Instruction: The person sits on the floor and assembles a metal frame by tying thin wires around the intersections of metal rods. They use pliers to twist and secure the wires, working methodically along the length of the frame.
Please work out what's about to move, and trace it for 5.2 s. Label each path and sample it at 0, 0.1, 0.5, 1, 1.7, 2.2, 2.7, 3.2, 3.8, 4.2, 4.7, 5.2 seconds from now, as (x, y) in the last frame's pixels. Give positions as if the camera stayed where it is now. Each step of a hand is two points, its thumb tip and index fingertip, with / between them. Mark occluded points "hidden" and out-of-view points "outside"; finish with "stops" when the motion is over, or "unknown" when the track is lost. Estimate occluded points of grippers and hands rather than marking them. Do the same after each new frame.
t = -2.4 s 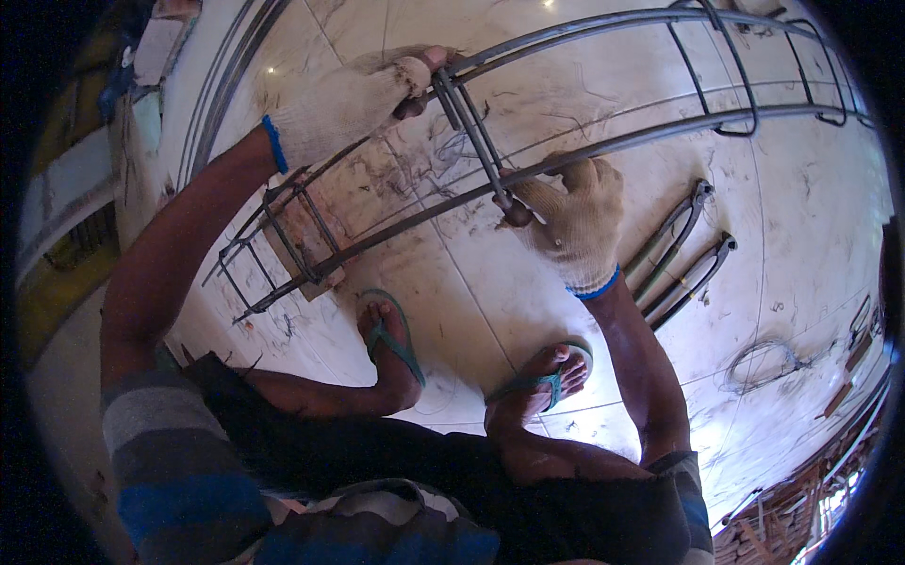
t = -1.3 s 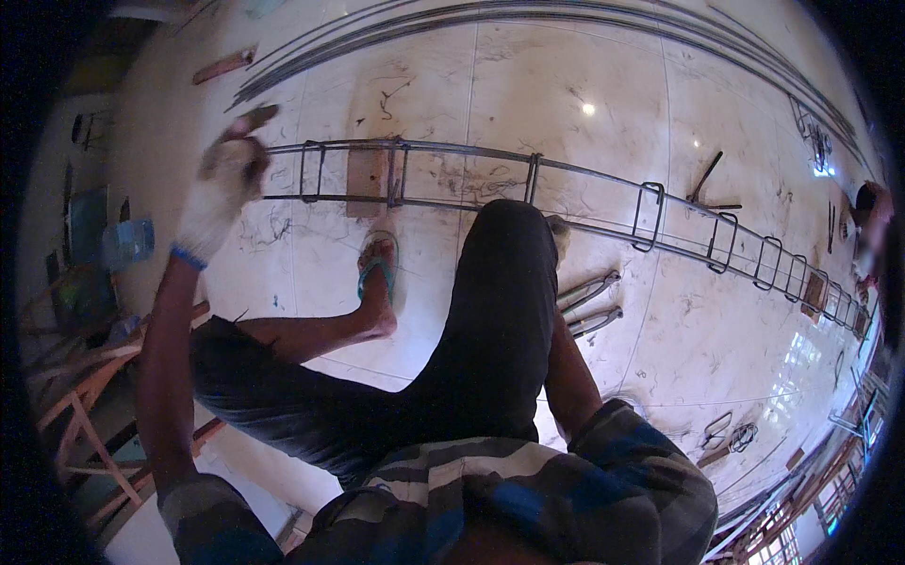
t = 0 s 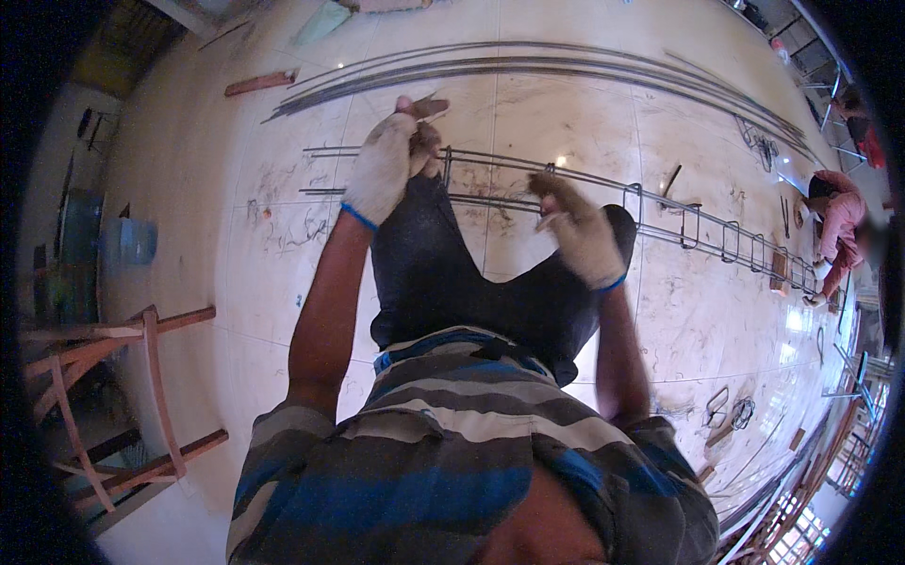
bundle of thin tie wires: (421, 130) (427, 128) (436, 147) (399, 180) (370, 203) (427, 246) (453, 259) (464, 257) (482, 263) (511, 181) stops
left hand: (406, 109)/(441, 111) (418, 102)/(450, 106) (423, 129)/(458, 125) (392, 166)/(413, 163) (361, 196)/(378, 194) (422, 243)/(436, 246) (444, 259)/(458, 257) (456, 256)/(467, 251) (470, 263)/(483, 250) (512, 162)/(513, 129) (511, 141)/(530, 132) (511, 138)/(533, 130)
right hand: (554, 212)/(542, 178) (509, 237)/(499, 199) (532, 228)/(528, 207) (542, 278)/(538, 262) (596, 241)/(605, 225) (608, 235)/(618, 222) (658, 213)/(669, 197) (623, 197)/(608, 179) (563, 176)/(539, 163) (515, 209)/(512, 179) (515, 209)/(503, 186) (511, 211)/(497, 206)

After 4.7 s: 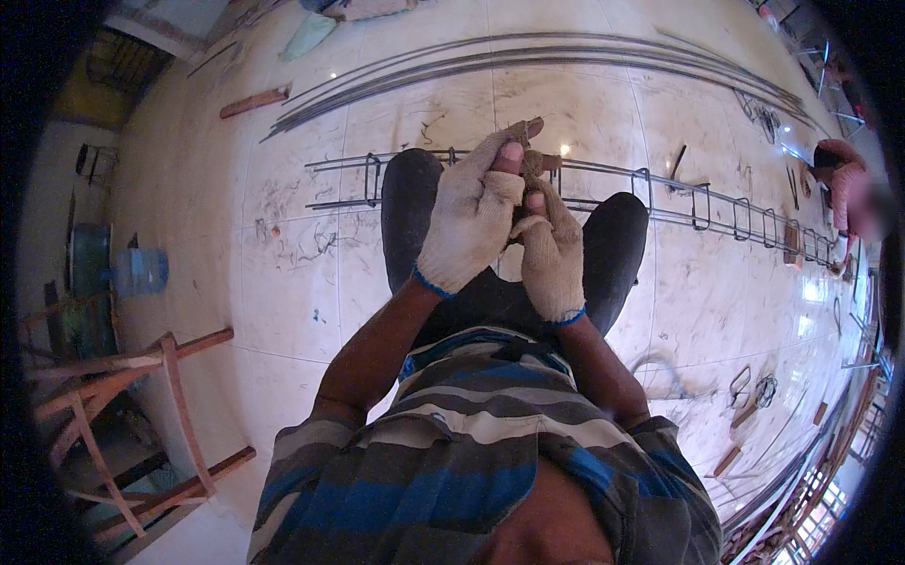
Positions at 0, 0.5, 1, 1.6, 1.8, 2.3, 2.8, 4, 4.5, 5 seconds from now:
bundle of thin tie wires: (520, 181) (521, 181) (502, 169) (349, 115) (351, 118) (394, 141) (466, 200) (483, 298) (452, 192) (460, 178)
left hand: (514, 145)/(532, 132) (513, 142)/(535, 131) (487, 126)/(517, 124) (321, 58)/(338, 45) (340, 72)/(354, 59) (385, 110)/(397, 107) (453, 170)/(476, 180) (479, 294)/(481, 290) (446, 188)/(446, 165) (456, 152)/(470, 128)
right hand: (524, 212)/(510, 189) (521, 214)/(506, 210) (510, 214)/(493, 189) (554, 250)/(513, 239) (600, 234)/(566, 209) (543, 287)/(524, 272) (532, 306)/(519, 309) (532, 293)/(529, 260) (511, 231)/(497, 241) (522, 205)/(494, 219)

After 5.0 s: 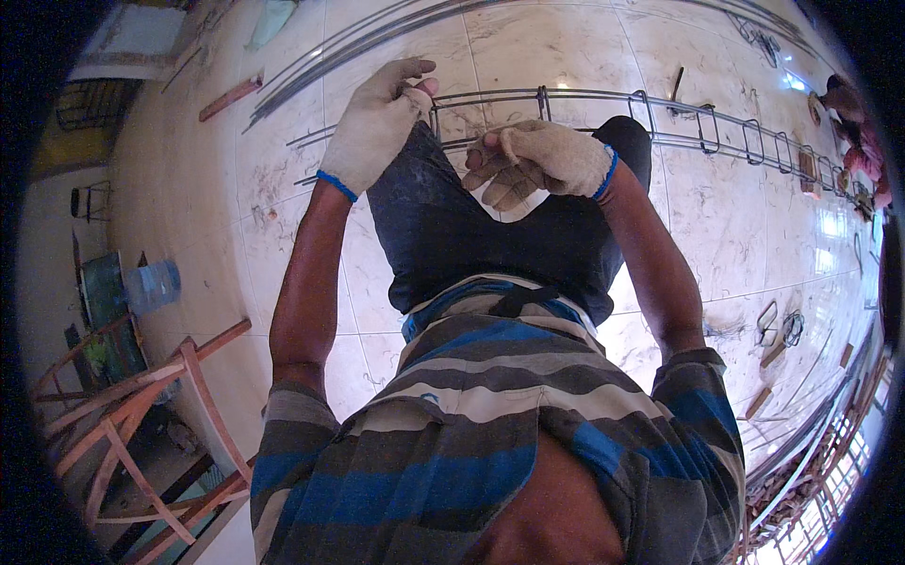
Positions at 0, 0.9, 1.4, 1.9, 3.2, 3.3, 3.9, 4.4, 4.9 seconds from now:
bundle of thin tie wires: (427, 120) (433, 142) (437, 133) (434, 130) (436, 145) (438, 140) (474, 153) (469, 133) (455, 169)
left hand: (417, 94)/(429, 68) (416, 77)/(429, 61) (424, 68)/(443, 61) (417, 67)/(427, 54) (375, 61)/(452, 49) (395, 73)/(448, 53) (401, 113)/(437, 99) (415, 104)/(464, 96) (423, 101)/(444, 110)
right hand: (497, 136)/(473, 157) (455, 200)/(446, 181) (475, 149)/(443, 169) (467, 141)/(434, 163) (469, 176)/(475, 201) (474, 175)/(483, 204) (526, 192)/(506, 183) (509, 199)/(509, 206) (496, 217)/(491, 206)

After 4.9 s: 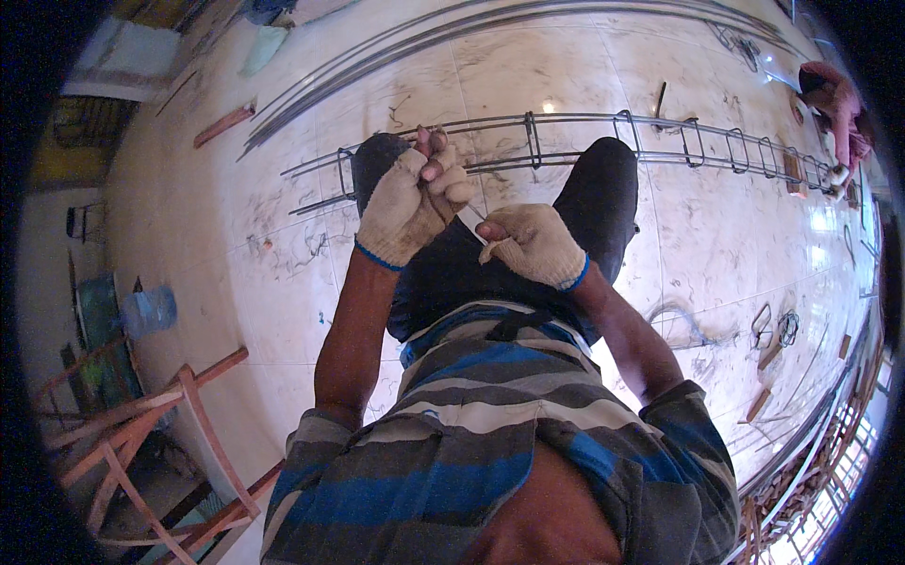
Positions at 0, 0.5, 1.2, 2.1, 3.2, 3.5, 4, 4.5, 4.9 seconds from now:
bundle of thin tie wires: (450, 201) (395, 135) (432, 219) (472, 235) hidden hidden hidden hidden hidden
short bent tie wire: hidden hidden hidden hidden (707, 174) (780, 199) (634, 192) (528, 199) (528, 180)
left hand: (417, 135)/(438, 143) (351, 108)/(378, 105) (416, 177)/(438, 173) (462, 223)/(485, 197) (546, 180)/(535, 170) (546, 179)/(535, 174) (525, 185)/(524, 178) (535, 168)/(524, 149) (518, 153)/(520, 152)
right hand: (490, 246)/(485, 235) (546, 155)/(538, 132) (466, 261)/(458, 234) (471, 275)/(468, 260) (679, 209)/(675, 183) (751, 220)/(752, 200) (569, 240)/(557, 235) (533, 214)/(529, 212) (530, 198)/(531, 189)

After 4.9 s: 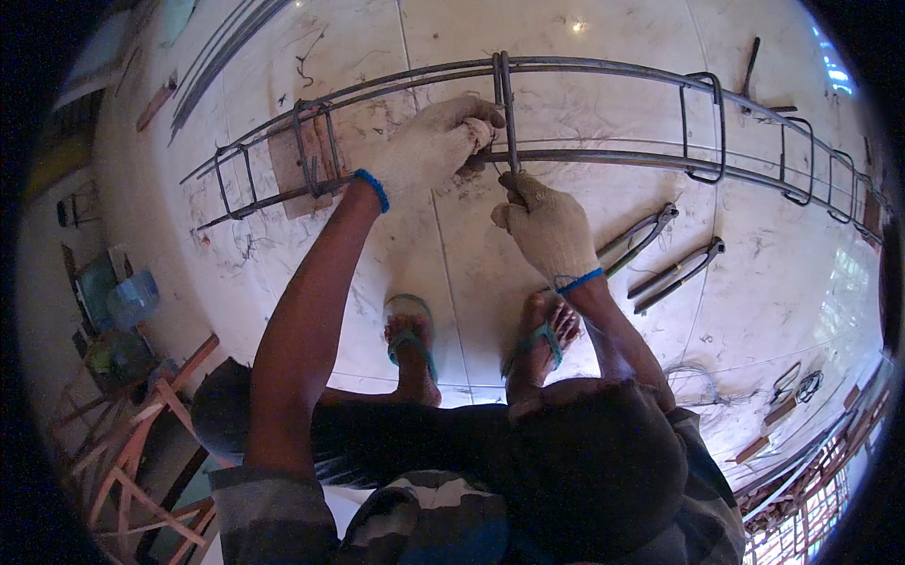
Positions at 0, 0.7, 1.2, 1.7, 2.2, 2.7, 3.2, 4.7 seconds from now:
short bent tie wire: (505, 169) (516, 157) (517, 163) (538, 148) (512, 126) (524, 146) (519, 142) (519, 157)
left hand: (482, 127)/(492, 119) (512, 130)/(507, 107) (515, 146)/(507, 113) (516, 137)/(504, 116) (505, 124)/(499, 115) (506, 133)/(491, 127) (502, 131)/(487, 123) (506, 162)/(512, 125)
right hand: (504, 208)/(512, 183) (505, 196)/(522, 173) (503, 219)/(521, 180) (548, 180)/(560, 159) (538, 123)/(537, 113) (545, 175)/(559, 142) (533, 154)/(544, 119) (545, 183)/(549, 166)

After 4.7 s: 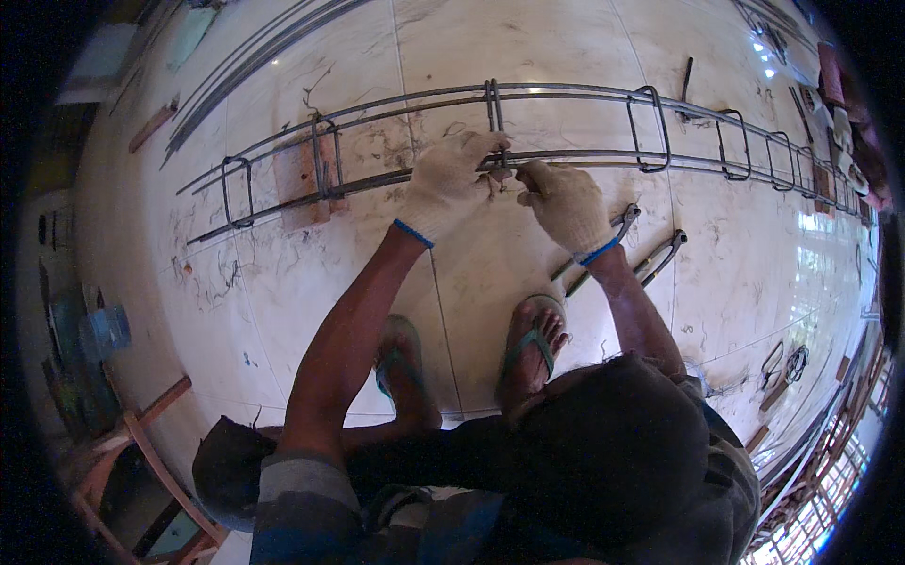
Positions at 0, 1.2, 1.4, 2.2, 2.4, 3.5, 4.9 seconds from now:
short bent tie wire: (503, 169) (519, 183) (507, 180) (500, 186) (497, 184) (501, 172) (511, 165)
left hand: (493, 173)/(498, 140) (511, 176)/(529, 146) (504, 172)/(524, 145) (508, 178)/(528, 142) (506, 181)/(526, 142) (475, 177)/(496, 123) (521, 147)/(495, 176)
right hand: (525, 193)/(528, 178) (510, 218)/(516, 200) (497, 217)/(508, 201) (481, 226)/(502, 213) (485, 215)/(502, 206) (517, 201)/(533, 182) (522, 164)/(512, 191)

